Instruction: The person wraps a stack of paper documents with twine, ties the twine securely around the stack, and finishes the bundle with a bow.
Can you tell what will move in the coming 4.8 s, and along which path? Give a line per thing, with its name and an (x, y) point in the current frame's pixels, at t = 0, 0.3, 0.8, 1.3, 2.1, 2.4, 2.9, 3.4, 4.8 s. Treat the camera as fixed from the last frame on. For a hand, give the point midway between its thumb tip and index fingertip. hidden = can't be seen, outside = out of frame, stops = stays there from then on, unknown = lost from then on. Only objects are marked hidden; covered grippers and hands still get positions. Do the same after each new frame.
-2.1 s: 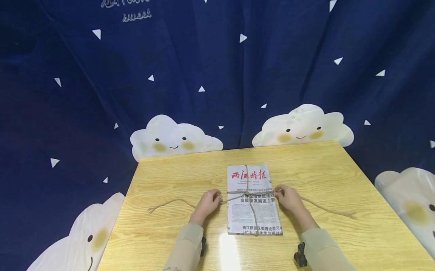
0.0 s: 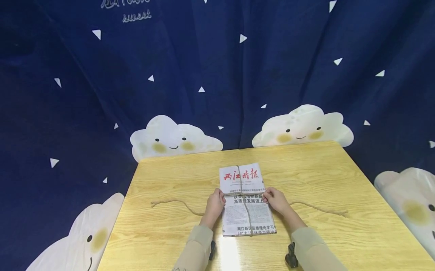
left hand: (225, 195) (224, 195) (224, 196) (220, 194) (241, 185) (242, 191) (243, 192) stops
right hand: (266, 195) (267, 195) (267, 195) (267, 196) (267, 196) (267, 196) (266, 196) (267, 198) (283, 174)

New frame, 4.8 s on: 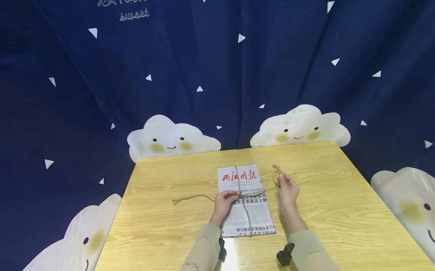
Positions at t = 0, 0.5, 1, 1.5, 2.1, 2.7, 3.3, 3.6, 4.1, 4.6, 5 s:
right hand: (281, 174) (254, 187) (252, 189) (261, 186) (260, 194) (251, 192) (250, 191) (249, 190) (254, 187) (247, 192) (249, 191)

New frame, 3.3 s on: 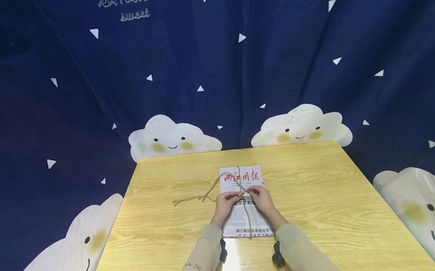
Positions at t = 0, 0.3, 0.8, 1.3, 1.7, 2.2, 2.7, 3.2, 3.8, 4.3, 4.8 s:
left hand: (241, 195) (241, 195) (242, 194) (245, 194) (244, 193) (213, 189) (214, 178) (230, 198) (241, 210) (222, 191) (223, 191)

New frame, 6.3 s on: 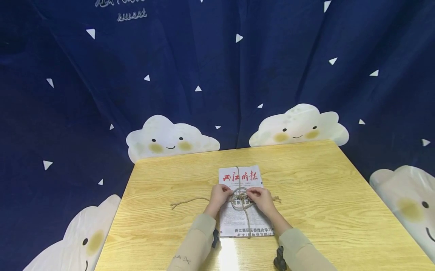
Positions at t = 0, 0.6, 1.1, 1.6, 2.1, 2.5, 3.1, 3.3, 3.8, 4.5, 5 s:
left hand: (233, 192) (234, 195) (234, 200) (242, 204) (237, 191) (239, 194) (239, 200) (242, 201) (239, 192) stops
right hand: (248, 192) (248, 193) (248, 193) (249, 193) (249, 193) (249, 193) (249, 193) (249, 193) (249, 194) (248, 207) (247, 209)

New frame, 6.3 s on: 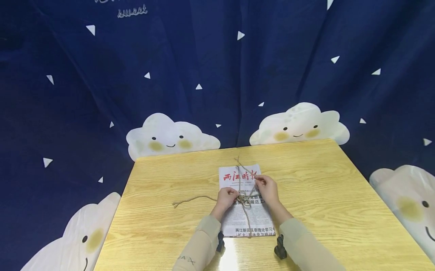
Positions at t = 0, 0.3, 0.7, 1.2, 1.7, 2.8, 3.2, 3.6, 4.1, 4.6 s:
left hand: (240, 194) (241, 194) (240, 194) (240, 193) (247, 193) (250, 199) (249, 200) (245, 196) (239, 194) (227, 197)
right hand: (257, 179) (252, 180) (253, 181) (252, 205) (254, 210) (254, 212) (254, 211) (255, 206) (256, 197) (261, 192)

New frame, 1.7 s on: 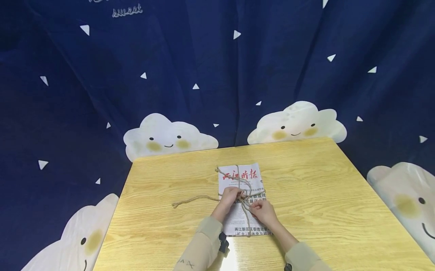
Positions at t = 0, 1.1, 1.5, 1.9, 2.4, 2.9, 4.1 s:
left hand: (245, 192) (248, 198) (248, 199) (243, 195) (237, 194) (226, 197) (216, 197)
right hand: (252, 209) (253, 211) (252, 210) (253, 205) (255, 196) (260, 191) (269, 190)

